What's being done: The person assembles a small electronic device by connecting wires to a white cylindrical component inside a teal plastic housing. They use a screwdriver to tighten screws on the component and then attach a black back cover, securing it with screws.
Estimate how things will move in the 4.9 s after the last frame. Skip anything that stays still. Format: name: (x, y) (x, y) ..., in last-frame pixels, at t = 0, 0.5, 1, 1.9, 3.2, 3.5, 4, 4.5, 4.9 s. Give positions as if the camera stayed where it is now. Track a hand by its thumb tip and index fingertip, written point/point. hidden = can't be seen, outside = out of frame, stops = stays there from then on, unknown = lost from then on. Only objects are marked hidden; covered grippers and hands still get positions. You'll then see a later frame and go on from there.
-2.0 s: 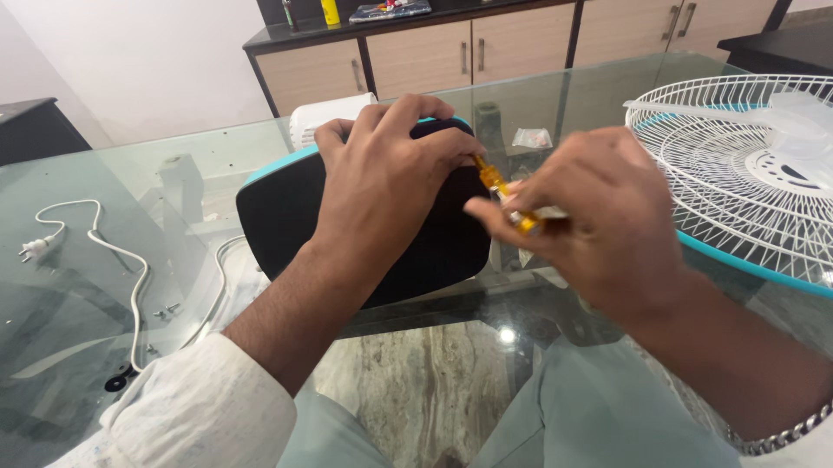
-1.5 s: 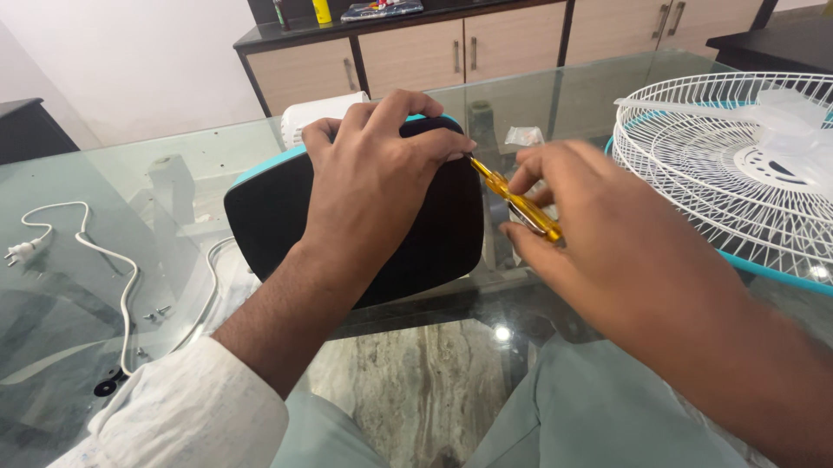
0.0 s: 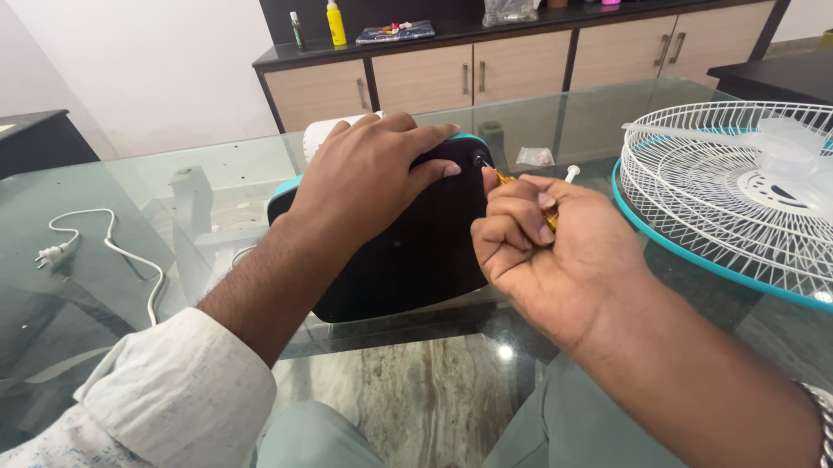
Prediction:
yellow screwdriver: (518, 192) (540, 188) (561, 217) hidden hidden (541, 257) stops
teal fan body with black base cover: (393, 231) (392, 225) (386, 231) (431, 227) (405, 228) stops
black rubber foot: (125, 394) (125, 394) (125, 394) (125, 394) (125, 394) (116, 397) (103, 401) (56, 374) (30, 369)
left hand: (456, 172)/(448, 129) (448, 172)/(437, 122) (304, 229)/(237, 180) (329, 250)/(312, 193) (145, 317)/(140, 309) (133, 367)/(132, 358) (150, 393)/(148, 376) (109, 367)/(103, 354) (65, 368)/(68, 353)
right hand: (515, 190)/(496, 175) (535, 171)/(508, 169) (566, 238)/(581, 219) (497, 204)/(524, 166) (535, 208)/(551, 213) (411, 316)/(420, 302) (164, 351)/(164, 335) (160, 358)/(161, 350) (158, 342)/(158, 333)

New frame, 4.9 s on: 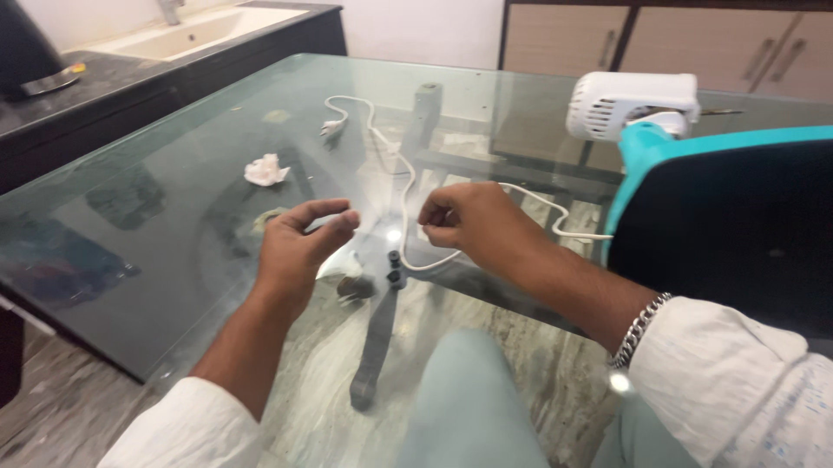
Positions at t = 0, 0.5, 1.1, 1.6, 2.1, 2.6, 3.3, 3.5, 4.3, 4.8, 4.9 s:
black rubber foot: (351, 212) (525, 126) (796, 107) outside outside outside (728, 271) (703, 274) (734, 196) (733, 188) (730, 184)
left hand: (349, 220)/(348, 208) (496, 138)/(491, 108) (722, 126)/(719, 83) (775, 132)/(777, 87) (771, 139)/(772, 82) (754, 161)/(770, 120) (654, 273)/(652, 249) (634, 271)/(633, 255) (672, 204)/(652, 180) (671, 192)/(652, 173) (666, 195)/(649, 171)
right hand: (425, 231)/(423, 223) (610, 157)/(608, 142) outside outside outside/(810, 114) (800, 162)/(802, 137) (706, 272)/(670, 245) outside outside stops

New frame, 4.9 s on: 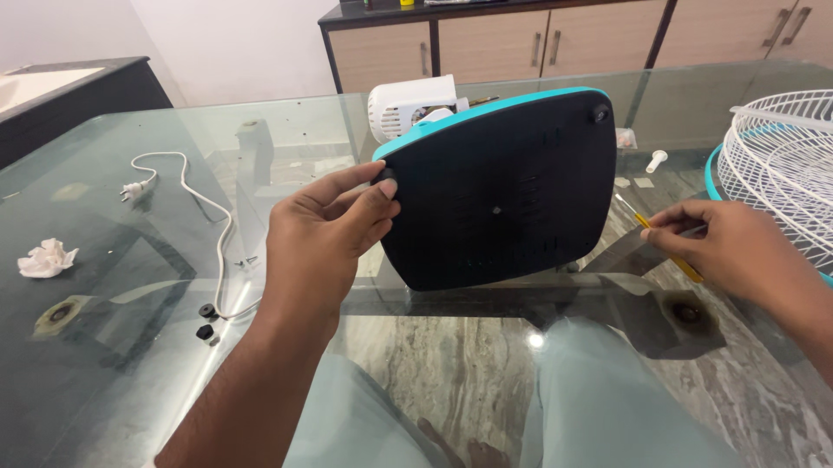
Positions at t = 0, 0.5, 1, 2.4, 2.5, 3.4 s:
yellow screwdriver: (659, 238) (665, 225) (663, 227) (679, 164) (663, 157) (445, 230)
right hand: (652, 240)/(662, 235) (658, 226)/(667, 223) (657, 229)/(663, 224) (671, 156)/(693, 134) (658, 148)/(676, 126) (435, 219)/(435, 218)

